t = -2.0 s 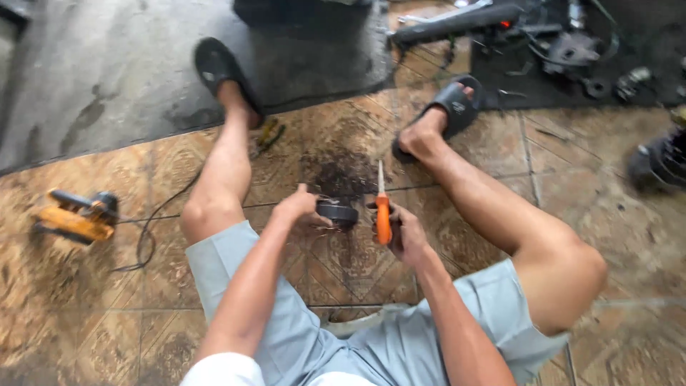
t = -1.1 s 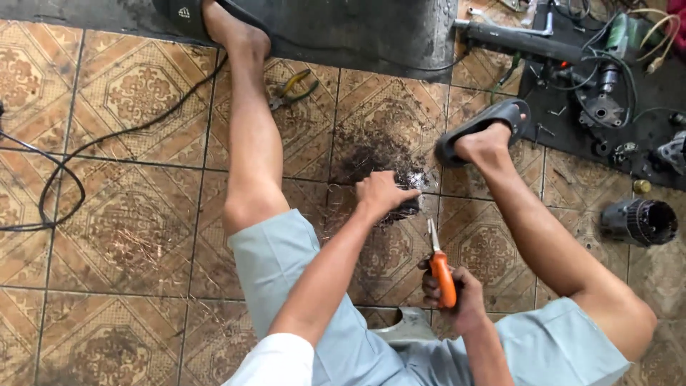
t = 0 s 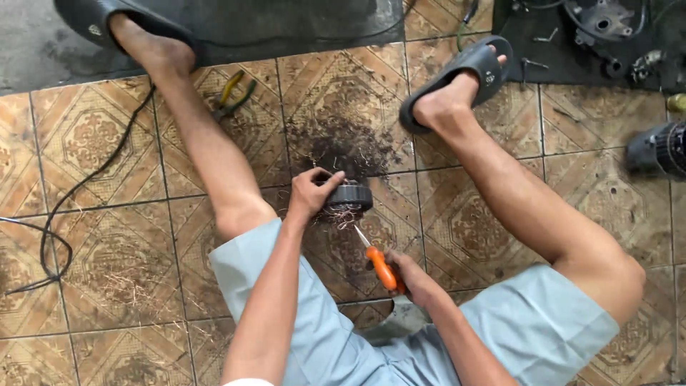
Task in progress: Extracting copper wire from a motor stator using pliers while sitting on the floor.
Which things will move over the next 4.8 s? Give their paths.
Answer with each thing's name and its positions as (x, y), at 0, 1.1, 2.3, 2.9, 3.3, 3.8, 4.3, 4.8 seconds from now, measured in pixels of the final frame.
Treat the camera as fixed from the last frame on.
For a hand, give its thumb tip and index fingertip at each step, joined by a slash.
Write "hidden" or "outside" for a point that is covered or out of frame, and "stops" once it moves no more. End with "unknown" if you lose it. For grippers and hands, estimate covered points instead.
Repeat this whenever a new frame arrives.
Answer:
dark motor stator with copper windings: (346, 198) (351, 200) (341, 201) (332, 198) (327, 198) (334, 197) (331, 201) (338, 202)
orange-handled needle-nose pliers: (377, 262) (375, 259) (373, 253) (377, 248) (376, 243) (378, 236) (373, 238) (370, 233)
left hand: (342, 176)/(334, 181) (358, 184)/(347, 164) (334, 175)/(328, 171) (350, 231)/(343, 214) (344, 223)/(348, 229) (345, 233)/(353, 235) (346, 232)/(353, 233) (352, 227)/(355, 235)
right hand: (387, 261)/(378, 259) (388, 253)/(382, 269) (383, 249)/(371, 257) (387, 248)/(373, 248) (385, 242)/(372, 253) (384, 220)/(371, 246) (373, 230)/(371, 243) (368, 224)/(366, 239)

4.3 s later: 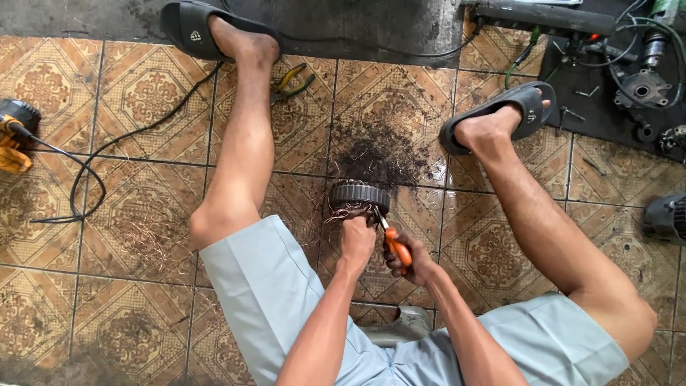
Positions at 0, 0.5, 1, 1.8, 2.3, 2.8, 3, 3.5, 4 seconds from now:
dark motor stator with copper windings: (359, 197) (363, 201) (364, 204) (382, 219) (368, 211) (368, 211) (370, 208) (369, 204) (370, 202)
orange-handled needle-nose pliers: (393, 239) (392, 234) (387, 239) (403, 240) (394, 242) (402, 252) (410, 248) (408, 250) (399, 243)
left hand: (368, 229)/(373, 232) (373, 227)/(373, 236) (373, 233)/(362, 235) (372, 255)/(369, 259) (374, 229)/(363, 224) (374, 229)/(362, 231) (376, 221)/(368, 223) stops
right hand: (395, 232)/(390, 245) (392, 224)/(386, 239) (378, 238)/(380, 239) (398, 249)/(395, 249) (389, 247)/(394, 255) (407, 270)/(408, 264) (418, 264)/(419, 267) (404, 258)/(412, 265) (398, 250)/(404, 260)

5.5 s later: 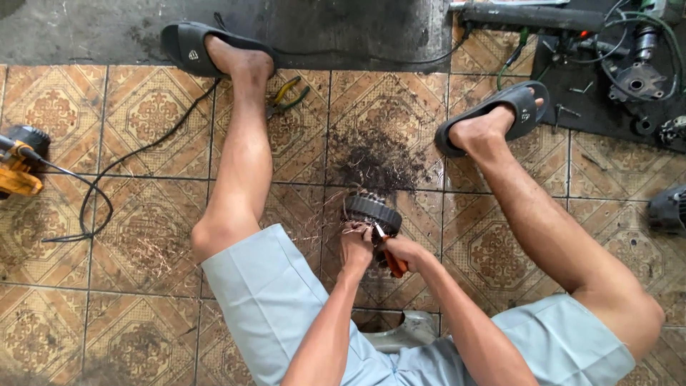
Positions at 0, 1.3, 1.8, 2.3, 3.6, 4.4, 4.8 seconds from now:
orange-handled needle-nose pliers: (389, 249) (391, 243) (394, 244) (389, 240) (392, 242) (398, 255) (425, 256)
left hand: (370, 229)/(369, 234) (374, 230)/(370, 226) (375, 233)/(373, 233) (378, 235)/(374, 236) (380, 234)/(376, 237) (379, 237)/(377, 242) (364, 260)/(358, 254)
right hand: (379, 245)/(391, 265) (391, 247)/(394, 253) (384, 246)/(391, 253) (385, 252)/(397, 257) (388, 259)/(392, 261) (396, 265)/(404, 275) (431, 273)/(426, 269)

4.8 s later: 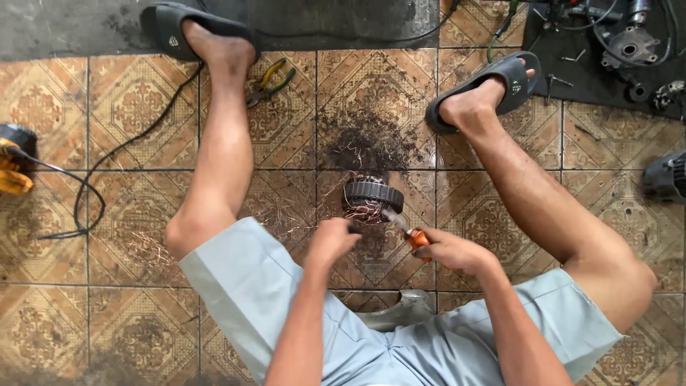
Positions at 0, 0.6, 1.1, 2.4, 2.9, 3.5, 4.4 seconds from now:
orange-handled needle-nose pliers: (414, 237) (384, 250) (385, 245) (375, 237) (365, 230) (370, 240) (372, 234)
left hand: (355, 243)/(350, 238) (352, 236)/(351, 213) (345, 238)/(348, 233) (354, 240)/(349, 230) (350, 240)/(350, 232) (347, 233)/(338, 238) (345, 214)/(337, 214)
right hand: (420, 254)/(416, 250) (380, 262)/(392, 273) (384, 259)/(388, 260) (383, 249)/(386, 256) (366, 249)/(366, 241) (377, 254)/(376, 257) (371, 252)/(376, 250)

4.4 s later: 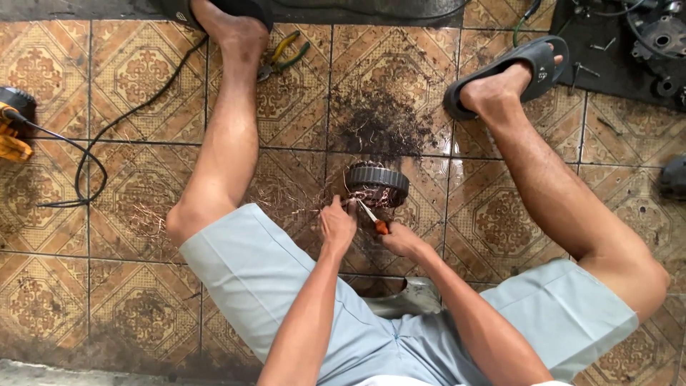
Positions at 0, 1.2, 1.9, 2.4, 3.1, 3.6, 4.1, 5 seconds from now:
dark motor stator with copper windings: (377, 183) (399, 176) (398, 197) stops
orange-handled needle-nose pliers: (379, 224) (430, 170) (433, 213) (395, 233) (375, 224) stops
left hand: (353, 202)/(345, 201) (352, 214)/(353, 195) (355, 233)/(359, 231) (353, 229)/(356, 228) (354, 232)/(356, 231) (357, 236)/(354, 236) (351, 236)/(351, 234) (351, 234)/(354, 232)
right hand: (378, 242)/(382, 240) (425, 186)/(431, 170) (432, 234)/(442, 211) (414, 261)/(417, 260) (376, 243)/(381, 237) (374, 238)/(377, 237) (377, 236)/(380, 237) (367, 235)/(379, 239)

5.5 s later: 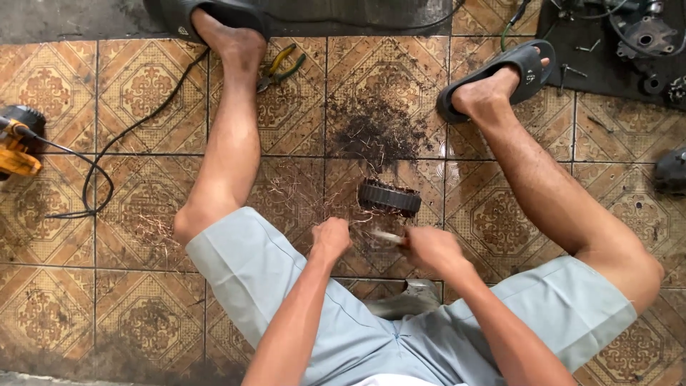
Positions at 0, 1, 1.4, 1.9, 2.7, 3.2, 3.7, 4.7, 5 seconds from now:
dark motor stator with copper windings: (389, 197) (401, 185) (388, 186) (396, 185) (394, 175) (391, 176) (388, 180) (394, 186) (394, 186)
orange-handled needle-nose pliers: (398, 240) (433, 187) (413, 186) (427, 183) (423, 174) (416, 183) (412, 190) (400, 224) (394, 224)
left hand: (342, 236)/(343, 234) (323, 216)/(319, 196) (336, 213)/(332, 204) (321, 222)/(325, 208) (354, 228)/(354, 193) (357, 201)/(356, 193) (367, 204)/(366, 198) (371, 210)/(365, 205) (371, 212)/(366, 207)
right hand: (407, 253)/(410, 241) (431, 200)/(433, 178) (412, 201)/(416, 183) (420, 199)/(424, 178) (415, 190)/(425, 171) (412, 194)/(418, 174) (409, 196)/(416, 179) (404, 231)/(398, 231) (393, 233)/(392, 219)

